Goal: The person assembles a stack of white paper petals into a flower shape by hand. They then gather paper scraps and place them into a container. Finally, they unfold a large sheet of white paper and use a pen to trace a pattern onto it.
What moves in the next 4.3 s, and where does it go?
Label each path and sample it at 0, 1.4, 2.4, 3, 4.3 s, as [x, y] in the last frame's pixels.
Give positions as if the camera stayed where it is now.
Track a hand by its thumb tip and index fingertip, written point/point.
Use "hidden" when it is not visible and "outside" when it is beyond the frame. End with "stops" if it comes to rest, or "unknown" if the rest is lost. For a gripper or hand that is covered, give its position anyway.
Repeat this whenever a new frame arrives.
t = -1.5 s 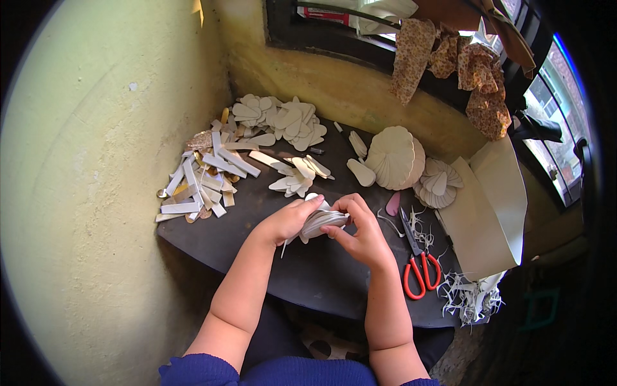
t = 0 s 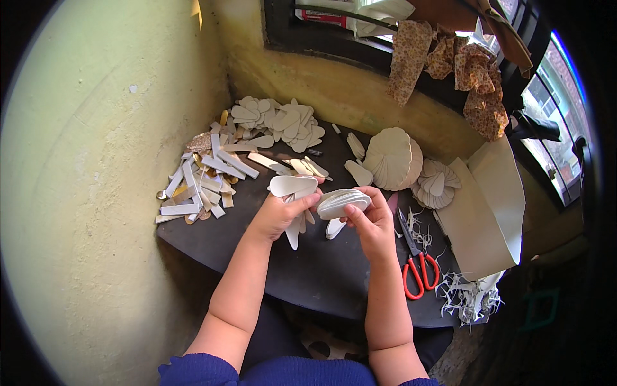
thick stack of white paper petals: [342, 203] [346, 199] [351, 212] [339, 208] [353, 199]
loose bunch of white paper petals: [294, 196] [300, 197] [317, 200] [313, 212] [320, 192]
left hand: [319, 197]/[321, 183] [320, 198]/[325, 188] [321, 209]/[321, 201] [325, 218]/[327, 214] [316, 188]/[315, 175]
right hand: [347, 207]/[352, 192] [350, 200]/[355, 185] [346, 218]/[350, 195] [336, 216]/[341, 197] [359, 197]/[359, 187]

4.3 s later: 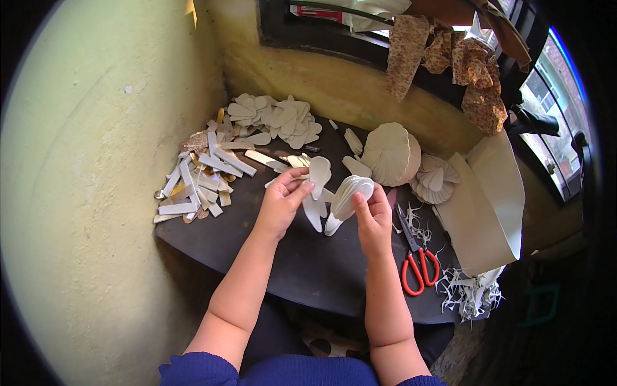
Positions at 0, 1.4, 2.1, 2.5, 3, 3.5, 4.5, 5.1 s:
thick stack of white paper petals: [351, 195] [349, 195] [350, 195] [351, 199] [342, 204] [343, 203] [335, 195] [334, 195]
loose bunch of white paper petals: [317, 188] [332, 211] [330, 214] [325, 217] [319, 200] [316, 202] [308, 197] [308, 197]
left hand: [313, 184]/[313, 171] [331, 204]/[338, 182] [331, 206]/[339, 185] [326, 208]/[339, 189] [322, 206]/[330, 187] [319, 197]/[323, 196] [315, 201]/[318, 192] [317, 202]/[318, 190]
right hand: [357, 193]/[357, 183] [355, 197]/[359, 182] [354, 196]/[360, 181] [346, 206]/[357, 180] [345, 213]/[354, 192] [351, 205]/[355, 188] [347, 190]/[341, 179] [345, 191]/[339, 180]

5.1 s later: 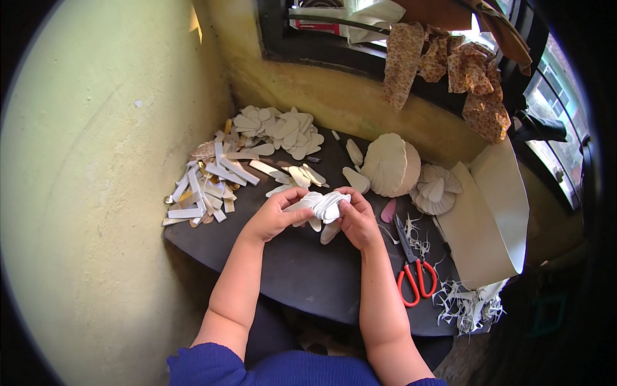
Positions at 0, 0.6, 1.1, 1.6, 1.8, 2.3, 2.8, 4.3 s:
thick stack of white paper petals: [331, 206] [331, 205] [330, 209] [330, 210] [332, 212] [334, 221] [330, 206] [330, 202]
left hand: [313, 212]/[316, 201] [314, 210]/[320, 193] [317, 216]/[319, 198] [318, 215]/[322, 196] [314, 217]/[321, 202] [308, 215]/[313, 206] [313, 208]/[316, 203] [327, 211]/[322, 201]
right hand: [342, 201]/[337, 190] [341, 201]/[337, 192] [342, 206]/[335, 194] [343, 204]/[334, 194] [344, 204]/[332, 196] [347, 211]/[329, 204] [343, 203]/[337, 188] [335, 205]/[332, 192]

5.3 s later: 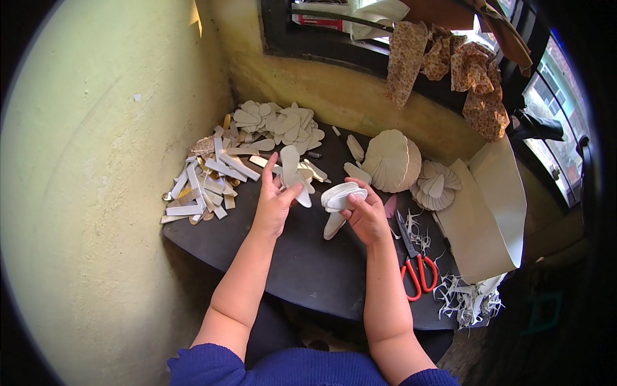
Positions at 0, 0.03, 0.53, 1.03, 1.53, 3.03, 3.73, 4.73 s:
thick stack of white paper petals: [342, 197] [341, 198] [333, 209] [327, 209] [327, 210] [326, 208] [327, 200] [319, 207]
loose bunch of white paper petals: [294, 175] [294, 176] [318, 177] [323, 178] [326, 180] [325, 178] [322, 173] [294, 185]
left hand: [300, 185]/[284, 155] [301, 186]/[284, 156] [314, 190]/[315, 180] [313, 190]/[317, 191] [315, 193]/[315, 190] [313, 190]/[314, 187] [312, 189]/[318, 189] [306, 185]/[307, 188]
right hand: [353, 194]/[349, 181] [352, 196]/[348, 182] [332, 209]/[332, 187] [324, 209]/[325, 189] [324, 208]/[327, 196] [324, 205]/[328, 193] [323, 203]/[337, 189] [310, 218]/[326, 193]

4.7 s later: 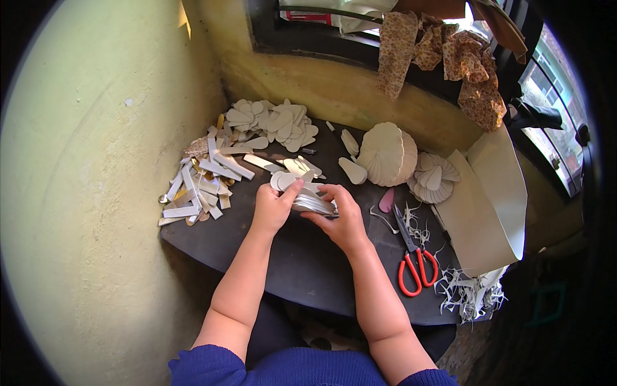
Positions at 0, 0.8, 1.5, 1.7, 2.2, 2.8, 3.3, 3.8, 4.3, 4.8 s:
thick stack of white paper petals: [314, 204] [316, 205] [333, 197] [346, 192] [340, 194] [339, 196] [339, 190] [351, 188] [340, 194] [331, 195]
loose bunch of white paper petals: [288, 182] [276, 177] [307, 189] [311, 184] [326, 185] [326, 183] [325, 182] [317, 183] [330, 181] [320, 184]
left hand: [300, 182]/[302, 185] [282, 169]/[286, 175] [305, 190]/[315, 192] [308, 189]/[318, 188] [326, 201]/[332, 191] [324, 198]/[327, 192] [322, 197]/[324, 192] [314, 190]/[316, 187] [323, 196]/[330, 186] [314, 190]/[323, 193]
right hand: [305, 215]/[320, 189] [306, 215]/[318, 198] [321, 201]/[328, 183] [327, 193]/[341, 177] [327, 193]/[340, 176] [350, 185]/[342, 168] [336, 190]/[338, 171] [345, 186]/[352, 169] [339, 192]/[338, 172] [322, 200]/[331, 178]

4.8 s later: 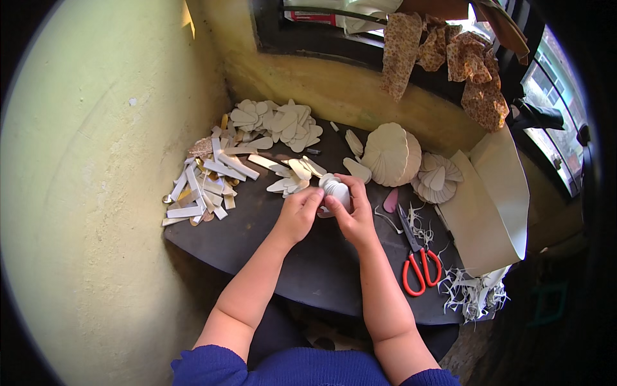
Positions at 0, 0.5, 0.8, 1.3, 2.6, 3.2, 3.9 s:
thick stack of white paper petals: [336, 195] [327, 204] [325, 205] [321, 207] [355, 200] stops
loose bunch of white paper petals: [325, 184] [314, 190] [313, 191] [311, 192] [307, 197] [302, 194] [308, 202]
left hand: [319, 190]/[328, 193] [309, 184]/[319, 193] [308, 184]/[318, 192] [305, 183]/[312, 196] [296, 179]/[299, 179] [312, 190]/[310, 183] [316, 197]/[313, 190]
right hand: [328, 200]/[336, 179] [317, 211]/[326, 188] [315, 213]/[324, 191] [313, 216]/[324, 193] [364, 188]/[352, 171] [368, 178]/[357, 177] [379, 178]/[348, 190]

